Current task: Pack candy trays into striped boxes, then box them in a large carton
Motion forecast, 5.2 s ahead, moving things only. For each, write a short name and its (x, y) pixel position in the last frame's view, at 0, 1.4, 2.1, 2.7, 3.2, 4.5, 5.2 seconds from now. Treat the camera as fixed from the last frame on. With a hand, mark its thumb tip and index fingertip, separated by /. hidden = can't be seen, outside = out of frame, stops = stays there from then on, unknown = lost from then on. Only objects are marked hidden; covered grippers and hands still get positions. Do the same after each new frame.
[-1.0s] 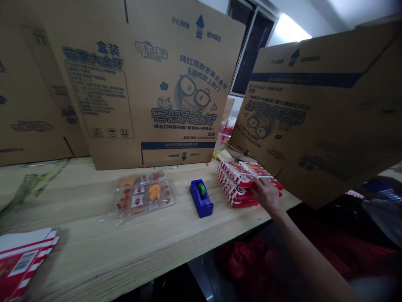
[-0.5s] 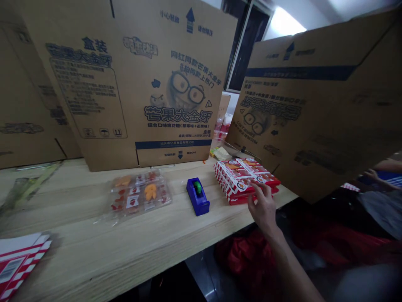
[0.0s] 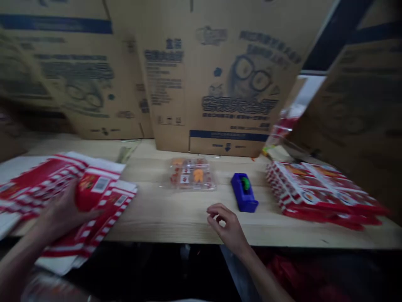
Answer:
red-and-white striped candy box: (80, 206) (184, 267) (189, 274) (189, 273) (192, 278) (194, 277) (192, 273)
left hand: (99, 204)/(79, 177) (162, 229)/(161, 210) (173, 228)/(178, 229) (176, 227)/(175, 221) (180, 229)/(180, 235) (184, 228)/(185, 235) (185, 232)/(183, 228)
right hand: (207, 214)/(204, 212) (194, 240)/(193, 229) (204, 226)/(204, 214) (203, 224)/(204, 225) (205, 236)/(204, 232) (205, 227)/(208, 230) (251, 196)/(252, 198)

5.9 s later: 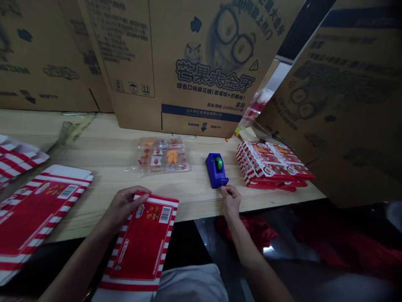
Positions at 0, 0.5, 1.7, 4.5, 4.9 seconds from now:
red-and-white striped candy box: (142, 242) (138, 271) (130, 215) (135, 225) (133, 215)
clear wrapped candy tray: (163, 156) (163, 156) (164, 152) (175, 201) hidden
left hand: (151, 196)/(151, 195) (168, 210)/(167, 211) (130, 249)/(149, 195) (150, 238)/(144, 197) (154, 225)/(135, 192)
right hand: (223, 187)/(222, 191) (168, 219)/(177, 220) (153, 148)/(148, 145) (172, 208)/(173, 193) (170, 218)/(181, 211)

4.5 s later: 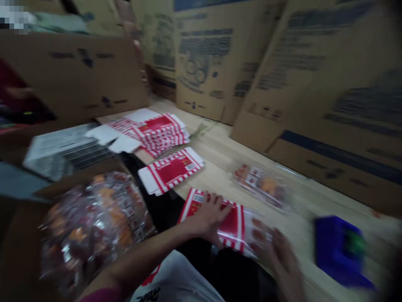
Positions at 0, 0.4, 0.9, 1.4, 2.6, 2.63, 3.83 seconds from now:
red-and-white striped candy box: (215, 221) (250, 220) outside (284, 301) (281, 292) (278, 292) outside
left hand: (222, 245)/(231, 205) (233, 239)/(231, 196) (234, 240)/(235, 218) (230, 230)/(225, 225) (233, 236)/(235, 238) (233, 238)/(235, 239) (235, 234)/(229, 234)
right hand: (260, 241)/(262, 224) (257, 250)/(271, 255) (269, 264)/(272, 248) (262, 250)/(267, 250) (260, 257)/(259, 257) (259, 258)/(258, 258) (355, 290)/(343, 286)

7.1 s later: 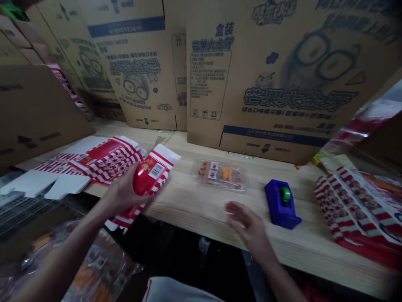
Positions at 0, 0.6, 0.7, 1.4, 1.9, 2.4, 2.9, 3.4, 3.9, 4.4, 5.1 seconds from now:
red-and-white striped candy box: (144, 183) (209, 234) (209, 237) (209, 260) (208, 258) (209, 258) (209, 263) (212, 262) (213, 263) (207, 259) (195, 245)
left hand: (153, 195)/(143, 165) (199, 220)/(198, 218) (199, 219)/(200, 217) (197, 216)/(198, 213) (201, 214)/(199, 212) (201, 213)/(198, 215) (203, 218)/(204, 223) (207, 215)/(204, 217) (207, 220)/(209, 225) (198, 220)/(199, 216) (193, 208)/(193, 204)
right hand: (231, 219)/(231, 204) (224, 224)/(220, 223) (226, 225)/(222, 223) (230, 222)/(227, 218) (228, 222)/(228, 217) (227, 217)/(228, 215) (227, 226)/(226, 228) (228, 220)/(229, 220) (230, 228)/(233, 228) (223, 224)/(221, 216) (295, 208)/(296, 210)

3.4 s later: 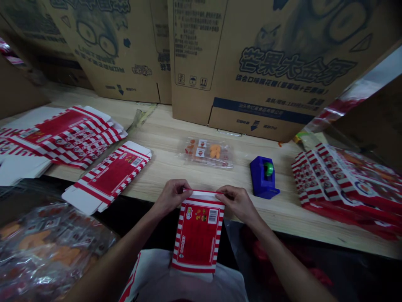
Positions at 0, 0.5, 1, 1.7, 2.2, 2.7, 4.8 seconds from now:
red-and-white striped candy box: (198, 233) (199, 235) (193, 232) (181, 221) (183, 219) (171, 225) (175, 202)
left hand: (193, 192)/(191, 195) (194, 197)/(196, 202) (185, 197)/(185, 194) (179, 186)/(179, 183) (189, 183)/(188, 181) (194, 187)/(193, 188) (170, 222)/(192, 188)
right hand: (215, 195)/(215, 196) (216, 203)/(218, 203) (209, 200)/(208, 192) (276, 181)/(277, 183) (277, 186)/(276, 189) (271, 201)/(269, 205) (220, 138)/(220, 146)

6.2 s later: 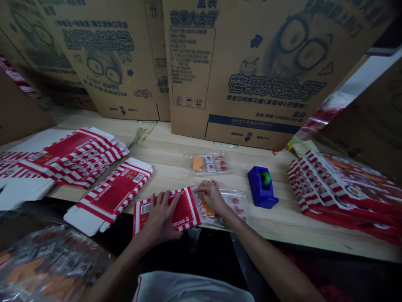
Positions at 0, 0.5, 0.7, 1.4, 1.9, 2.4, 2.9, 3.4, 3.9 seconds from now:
red-and-white striped candy box: (167, 213) (169, 212) (169, 212) (174, 214) (185, 209) (202, 256) (199, 260) (199, 265) (200, 265)
clear wrapped candy tray: (221, 206) (220, 207) (216, 207) (210, 210) hidden hidden hidden hidden hidden
left hand: (178, 230)/(180, 195) (179, 237)/(184, 197) (180, 233)/(184, 196) (185, 235)/(189, 198) (200, 226)/(185, 189) (194, 231)/(192, 210) (191, 219)/(186, 217) (191, 222)/(195, 227) (194, 220)/(192, 221)
right hand: (201, 193)/(195, 194) (234, 191)/(235, 185) (234, 204)/(233, 194) (225, 203)/(220, 205) (218, 221)/(228, 217) (223, 228)/(222, 214) (217, 220)/(220, 215) (217, 225)/(213, 227) (214, 219)/(216, 224)

